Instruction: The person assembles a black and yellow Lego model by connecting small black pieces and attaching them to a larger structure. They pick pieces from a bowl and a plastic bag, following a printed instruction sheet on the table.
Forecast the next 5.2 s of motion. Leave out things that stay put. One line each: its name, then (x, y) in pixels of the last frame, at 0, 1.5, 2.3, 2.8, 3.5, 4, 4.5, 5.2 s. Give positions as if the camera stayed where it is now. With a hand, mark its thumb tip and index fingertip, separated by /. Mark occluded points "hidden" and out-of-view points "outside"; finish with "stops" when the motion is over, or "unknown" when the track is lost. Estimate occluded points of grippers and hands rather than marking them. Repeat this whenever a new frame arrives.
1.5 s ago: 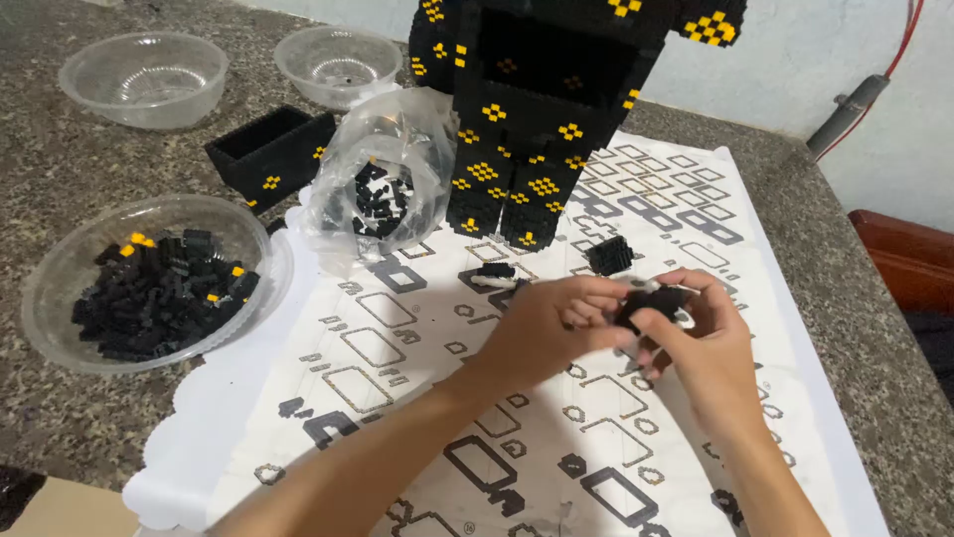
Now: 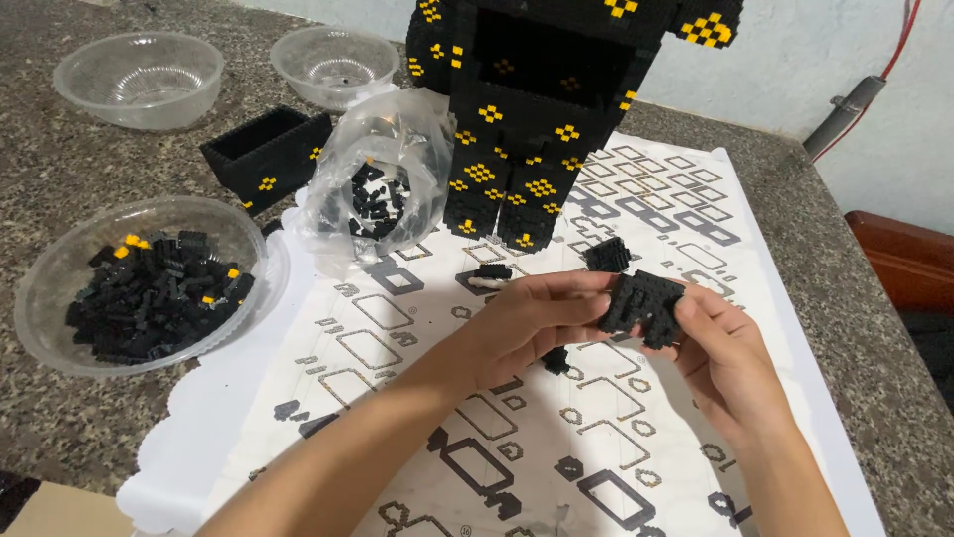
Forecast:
left hand: (601, 305)/(621, 285) (627, 347)/(646, 309) (610, 332)/(643, 297) (626, 336)/(633, 288) (605, 306)/(616, 275) (599, 292)/(607, 275) (611, 301)/(616, 273) (612, 308)/(618, 291)
right hand: (677, 300)/(652, 302) (676, 336)/(683, 311) (665, 336)/(680, 324) (654, 337)/(658, 279) (629, 336)/(626, 259) (667, 315)/(631, 280) (644, 329)/(641, 269) (621, 328)/(620, 278)

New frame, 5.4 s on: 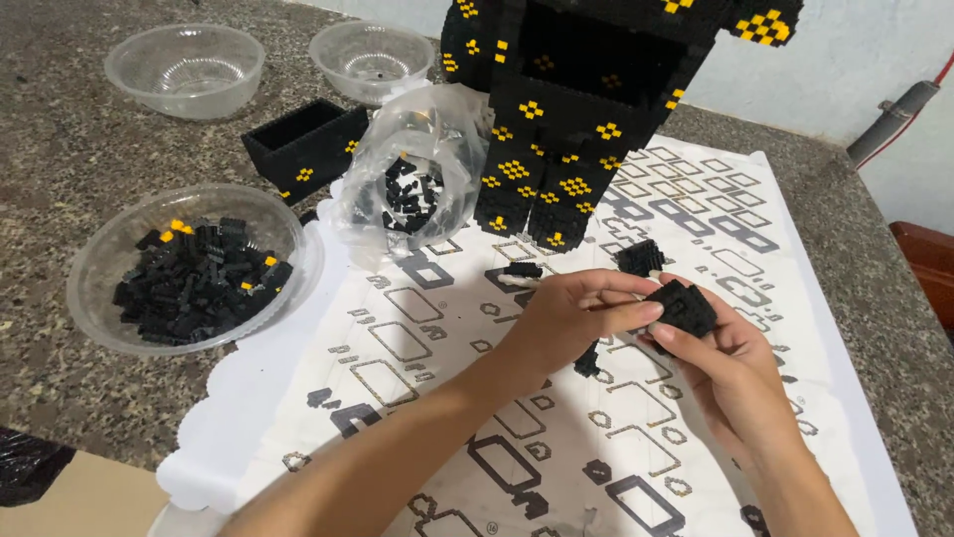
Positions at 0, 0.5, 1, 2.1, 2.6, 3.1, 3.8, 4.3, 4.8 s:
large black brick assembly: (681, 309) (689, 309) (691, 309) (701, 303) (696, 304) (696, 305) (700, 302) (689, 308) (692, 306)
flat black brick section: (587, 359) (587, 359) (587, 359) (587, 359) (587, 359) (587, 359) (580, 343) (595, 315) (594, 309)
left hand: (652, 312)/(657, 292) (652, 314)/(660, 289) (652, 309)/(656, 297) (563, 258)/(581, 253) (574, 314)/(559, 305) (568, 320)/(583, 290) (590, 386)/(596, 316) (583, 358)/(607, 295) (602, 346)/(603, 279)
right hand: (659, 330)/(657, 279) (672, 327)/(728, 358) (663, 327)/(665, 279) (679, 320)/(684, 282) (678, 320)/(688, 297) (680, 320)/(692, 307) (684, 319)/(701, 308) (671, 325)/(679, 308) (673, 323)/(685, 302)

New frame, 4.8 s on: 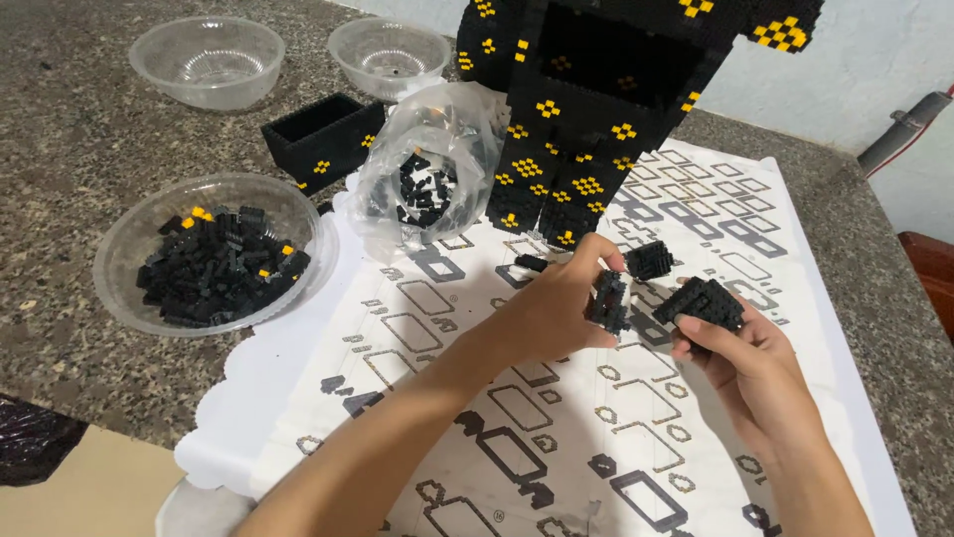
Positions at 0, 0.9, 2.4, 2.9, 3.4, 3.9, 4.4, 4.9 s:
large black brick assembly: (702, 306) (698, 307) (694, 309) (690, 326) (696, 375) (694, 377) (695, 364) (697, 359)
flat black brick section: (608, 303) (609, 289) (612, 279) (651, 280) (684, 304) (688, 310) (687, 303) (696, 314)
left hand: (612, 342)/(615, 277) (614, 325)/(647, 251) (612, 297)/(643, 242) (649, 306)/(666, 267) (683, 327)/(710, 300) (672, 331)/(709, 300) (661, 318)/(699, 281) (665, 326)/(706, 300)
right hand: (683, 322)/(695, 302) (682, 324)/(690, 301) (676, 325)/(683, 297) (675, 350)/(696, 283) (680, 395)/(727, 335) (687, 389)/(741, 356) (685, 390)/(742, 352) (700, 376)/(726, 373)

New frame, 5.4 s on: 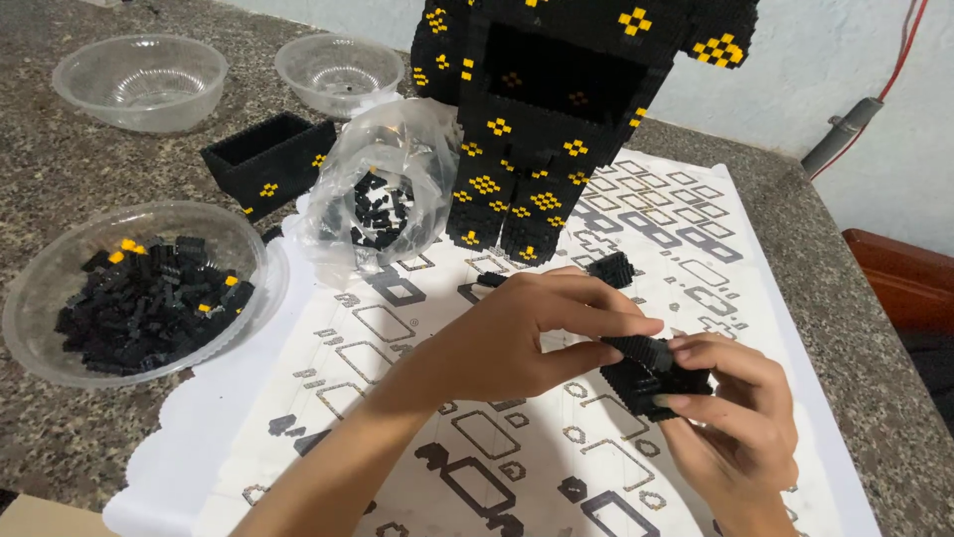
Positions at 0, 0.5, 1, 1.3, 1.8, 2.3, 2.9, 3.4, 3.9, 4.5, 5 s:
large black brick assembly: (656, 382) (657, 380) (658, 378) (647, 353) (643, 346) (614, 342) (630, 353) (620, 359) (630, 359) (637, 364) (645, 369)
flat black brick section: (641, 355) (644, 359) (643, 359) (630, 345) (630, 337) hidden hidden hidden hidden hidden hidden
left hand: (619, 353)/(659, 330) (620, 353)/(658, 336) (623, 354)/(658, 345) (626, 381)/(653, 329) (634, 359)/(644, 330) (567, 263)/(564, 306) (551, 232)/(566, 253) (608, 366)/(543, 346) (620, 343)/(560, 357) (641, 366)/(626, 384) (641, 387)/(608, 364)
right hand: (657, 396)/(684, 398) (665, 396)/(683, 397) (667, 390)/(694, 392) (633, 378)/(692, 334) (626, 366)/(654, 323) (612, 356)/(597, 313) (643, 330)/(618, 315) (624, 341)/(607, 321) (634, 339)/(613, 318) (648, 326)/(614, 314) (639, 339)/(625, 317)

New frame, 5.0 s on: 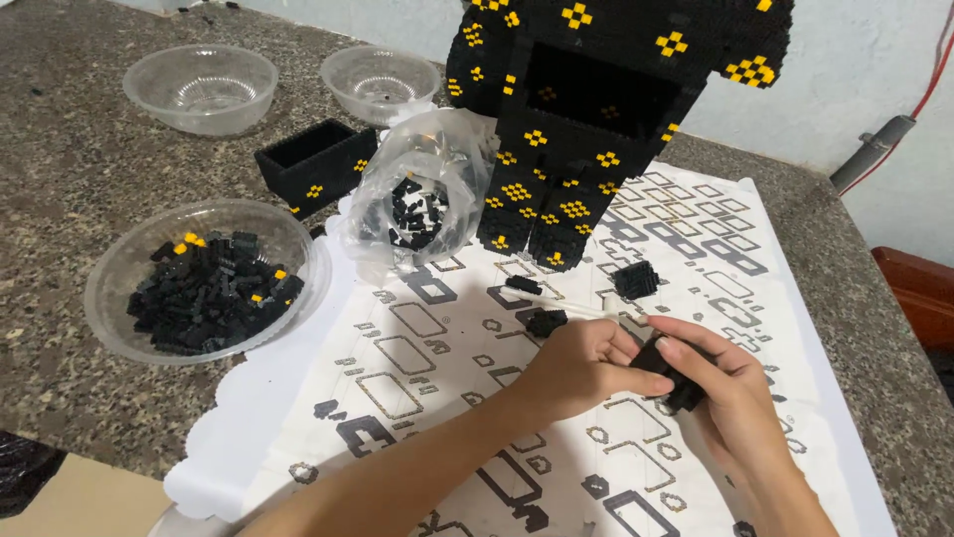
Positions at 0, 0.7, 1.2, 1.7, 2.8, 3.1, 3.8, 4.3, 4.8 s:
large black brick assembly: (669, 373) (718, 344) (728, 343) (700, 349) (660, 365) (603, 376) (614, 378) (603, 380) (602, 380)
small black brick section: (546, 322) (554, 320) (561, 318) (600, 267) (612, 258) (586, 258) (553, 246) (540, 242) (547, 233)
left hand: (666, 388)/(634, 367) (614, 313)/(644, 325) (562, 334)/(575, 302) (612, 299)/(594, 250) (595, 268)/(603, 245) (568, 247)/(588, 248) (571, 248)/(550, 228) (561, 234)/(568, 229) (537, 212)/(557, 206)
right hand: (664, 344)/(650, 323) (750, 299)/(705, 307) (770, 305)/(715, 307) (734, 301)/(683, 311) (680, 319)/(644, 328) (616, 367)/(600, 332) (624, 357)/(611, 333) (610, 358)/(599, 344) (640, 297)/(643, 266)

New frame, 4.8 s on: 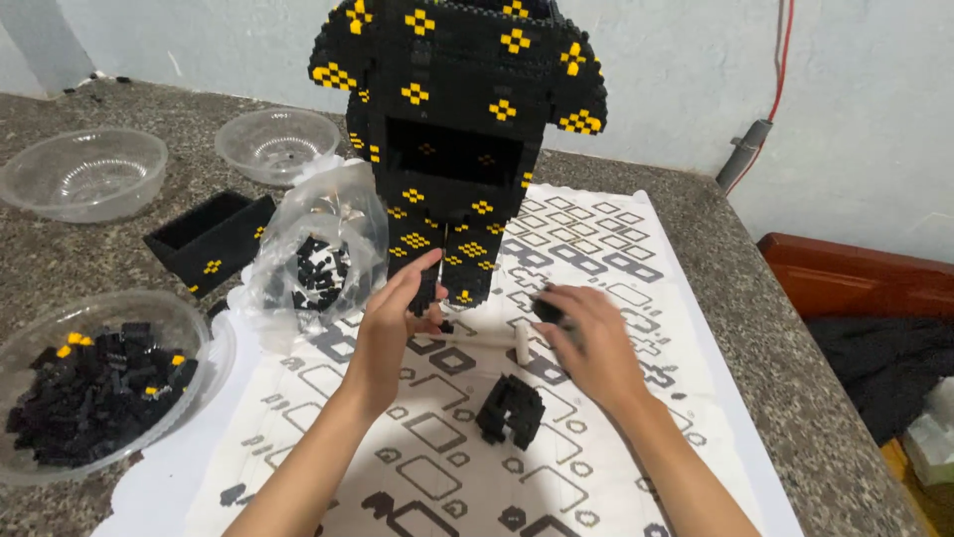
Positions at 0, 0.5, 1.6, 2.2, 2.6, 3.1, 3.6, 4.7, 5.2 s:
small black brick section: (423, 288) (425, 279) (469, 298) (470, 292) (408, 279) (417, 306) (478, 344) hidden (487, 342)
square black brick block: (549, 307) (602, 314) (679, 311) (685, 309) (681, 313) (682, 310) (656, 306) (538, 329) (543, 329)
left hand: (414, 269)/(441, 256) (438, 281)/(440, 269) (460, 297)/(470, 272) (460, 305)/(465, 270) (414, 293)/(412, 263) (430, 319)/(452, 297) (480, 349)/(493, 330) (519, 349)/(537, 315) (527, 357)/(533, 296)
right hand: (537, 325)/(536, 295) (574, 335)/(587, 299) (647, 309)/(662, 292) (662, 302)/(669, 296) (650, 300)/(662, 297) (659, 304)/(663, 298) (654, 310)/(655, 293) (554, 352)/(537, 317) (569, 334)/(536, 312)

